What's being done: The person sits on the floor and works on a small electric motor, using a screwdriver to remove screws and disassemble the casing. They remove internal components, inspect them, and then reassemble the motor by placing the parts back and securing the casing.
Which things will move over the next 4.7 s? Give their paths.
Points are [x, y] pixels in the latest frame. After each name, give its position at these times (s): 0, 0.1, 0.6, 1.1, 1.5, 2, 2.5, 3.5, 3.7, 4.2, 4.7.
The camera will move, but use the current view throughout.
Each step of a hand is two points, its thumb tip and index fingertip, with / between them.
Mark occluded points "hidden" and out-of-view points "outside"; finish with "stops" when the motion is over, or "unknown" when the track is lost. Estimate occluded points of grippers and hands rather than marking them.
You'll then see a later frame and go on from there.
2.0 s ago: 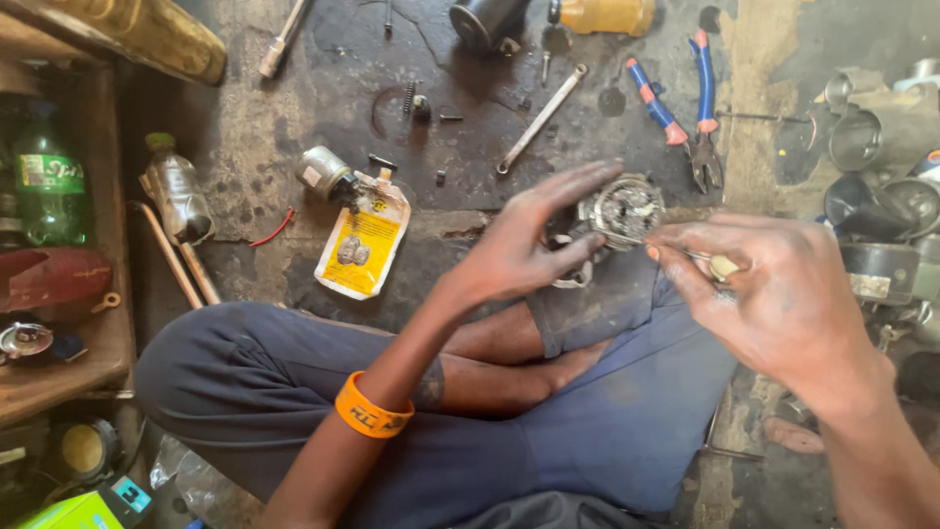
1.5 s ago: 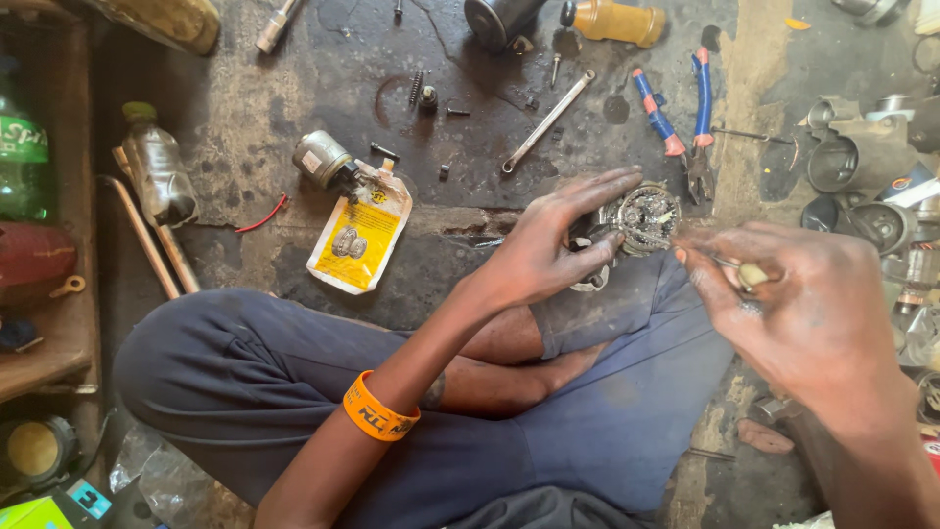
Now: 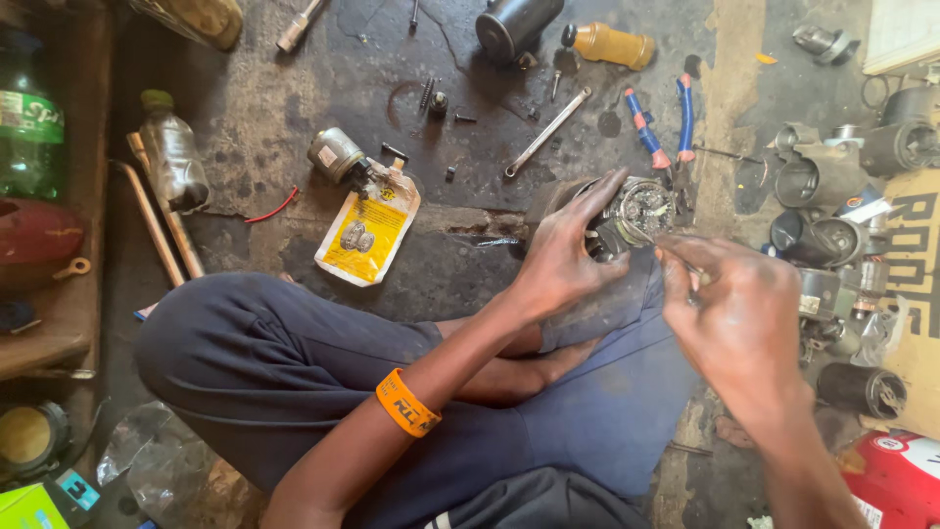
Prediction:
metal motor housing with exposed gears: [634, 215] [632, 215] [635, 233] [639, 221] [647, 215] [650, 216] [648, 217] hidden hidden [628, 206] [634, 210]
screwdriver with yellowish handle: [687, 266] [678, 269] [688, 273] [712, 272] [767, 300] [704, 325] [680, 312] hidden hidden [628, 271] [713, 285]
left hand: [624, 263]/[621, 164] [625, 262]/[615, 161] [622, 281]/[582, 170] [602, 232]/[639, 180] [634, 256]/[647, 169] [645, 253]/[660, 170] [645, 255]/[665, 179] [620, 166]/[640, 134] [611, 165]/[636, 137] [610, 228]/[643, 158] [617, 235]/[641, 160]
right hand: [669, 263]/[660, 234] [666, 271]/[658, 244] [682, 271]/[686, 250] [724, 262]/[719, 249] [735, 294]/[729, 277] [679, 303]/[685, 293] [655, 302]/[657, 293] unknown

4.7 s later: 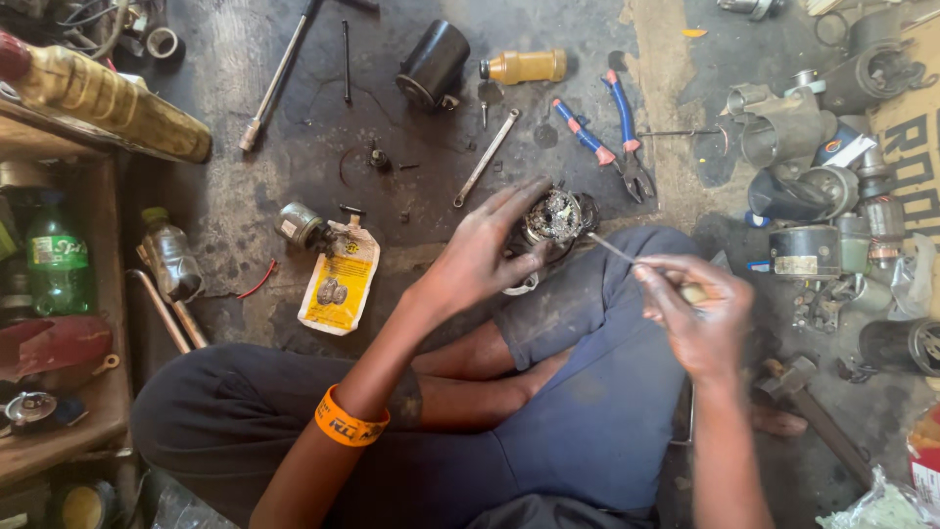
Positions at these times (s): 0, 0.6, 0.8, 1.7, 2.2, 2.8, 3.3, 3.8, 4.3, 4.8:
screwdriver with yellowish handle: [664, 279] [657, 290] [662, 276] hidden hidden [606, 172] [606, 179] [611, 182] [605, 174] [615, 172]

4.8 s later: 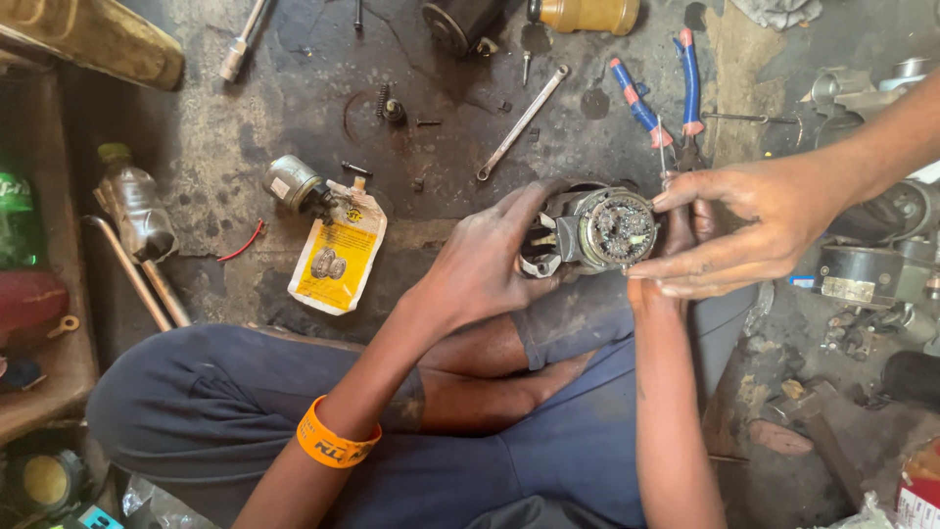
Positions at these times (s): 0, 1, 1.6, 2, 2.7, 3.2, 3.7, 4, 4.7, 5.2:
metal motor housing with exposed gears: [599, 231] [598, 226] [591, 225] [592, 232] [591, 228] [587, 249] stops
screwdriver with yellowish handle: [665, 173] [675, 211] [679, 360] [730, 335] outside hidden hidden hidden hidden hidden
left hand: [560, 280]/[554, 178] [561, 282]/[551, 190] [571, 287]/[545, 182] [575, 288]/[548, 187] [576, 277]/[547, 169] [549, 286]/[493, 178] [567, 393]/[578, 291] [557, 369]/[569, 302] [548, 356]/[547, 322] [549, 360]/[556, 311]
right hand: [659, 193]/[662, 178] [672, 191]/[661, 187] [759, 269]/[760, 251] [757, 178]/[750, 169] [802, 128]/[793, 107] [763, 301]/[748, 264] [608, 400]/[586, 375] [590, 364]/[564, 343] [524, 340]/[510, 328] [523, 345]/[511, 331]

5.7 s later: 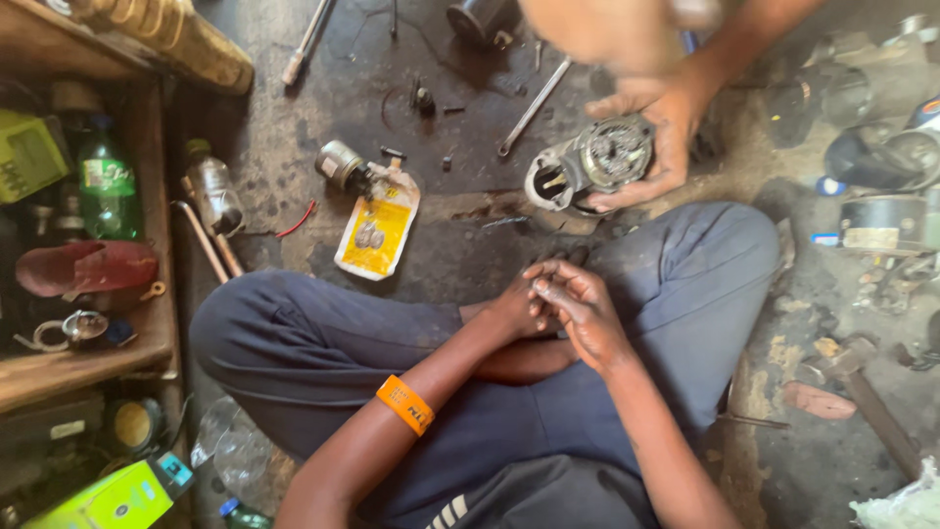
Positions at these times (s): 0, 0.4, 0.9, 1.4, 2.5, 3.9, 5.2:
metal motor housing with exposed gears: [596, 162] [596, 162] [596, 162] [596, 162] [604, 160] [610, 164] [613, 173]
left hand: [572, 325]/[581, 264] [573, 324]/[584, 251] [575, 325]/[583, 250] [574, 322]/[582, 248] [579, 192]/[581, 125] stops
right hand: [540, 286]/[530, 277] [538, 287]/[529, 279] [538, 288]/[530, 279] [540, 286]/[532, 279] [655, 144]/[647, 128] [659, 149]/[646, 135] [648, 161]/[647, 148]

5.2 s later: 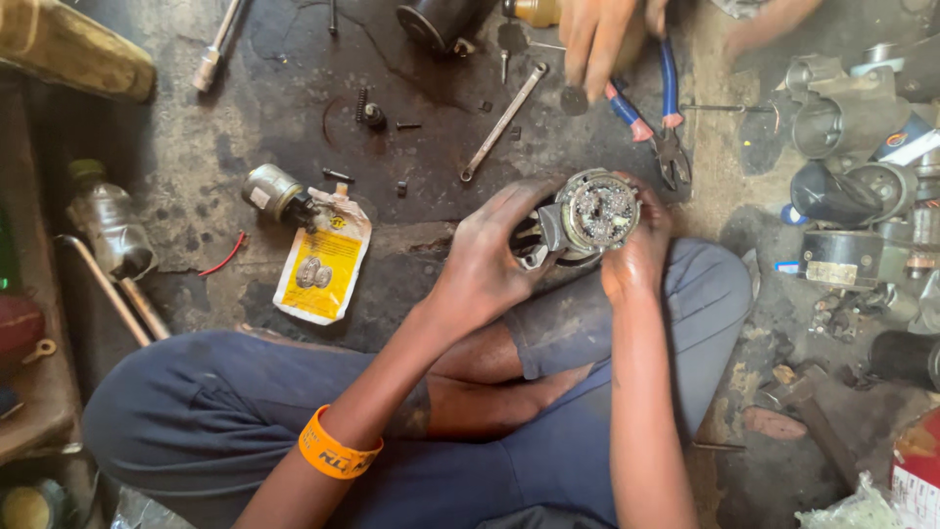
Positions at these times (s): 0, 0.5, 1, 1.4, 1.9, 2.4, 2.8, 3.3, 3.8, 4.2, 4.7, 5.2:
small black rubber block: [401, 188] [401, 188] [401, 188] [422, 220] hidden hidden hidden hidden hidden hidden hidden hidden
small black rubber block: [486, 106] [486, 106] hidden hidden hidden [460, 236] hidden hidden hidden hidden hidden hidden
left hand: [556, 255]/[558, 181] [565, 261]/[554, 173] [365, 132]/[353, 104] [389, 96]/[396, 83] [474, 114]/[483, 90] [463, 231]/[463, 237] [575, 147]/[568, 142] [635, 200]/[614, 163] [626, 200]/[598, 184] [630, 200]/[597, 175] [625, 203]/[597, 176] [614, 209]/[592, 185]
right hand: [618, 192]/[616, 178] [640, 191]/[638, 176] [428, 254]/[427, 235] [427, 233]/[422, 210] [533, 348]/[525, 338] [603, 350]/[582, 336] [636, 266]/[648, 255] [627, 259]/[639, 251] [619, 260]/[638, 248] [622, 256]/[642, 237] [619, 257]/[630, 241] [601, 259]/[616, 242]

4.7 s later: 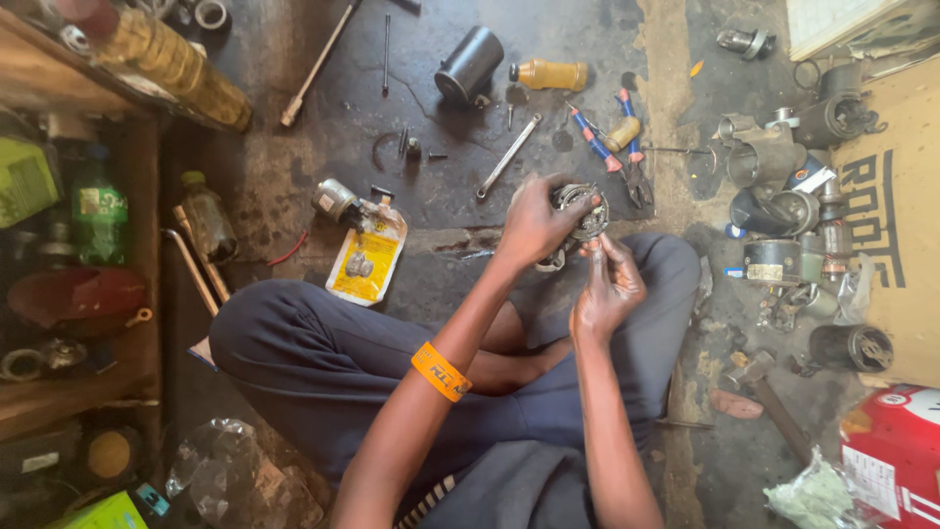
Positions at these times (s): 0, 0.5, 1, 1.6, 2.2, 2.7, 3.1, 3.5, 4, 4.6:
left hand: [597, 201]/[578, 186] [589, 205]/[574, 192] [593, 202]/[570, 184] [585, 339]/[581, 329] [549, 261]/[545, 239] [557, 227]/[552, 196] [580, 258]/[552, 188] [553, 364]/[566, 293] [587, 295]/[578, 212] [547, 250]/[568, 181]
right hand: [595, 245]/[603, 233] [582, 244]/[592, 233] [599, 259]/[605, 254] [591, 342]/[590, 326] [597, 263]/[603, 250] [592, 248]/[598, 237] [600, 250]/[603, 236] [587, 372]/[578, 346] [620, 285]/[612, 277] [612, 206]/[602, 203]

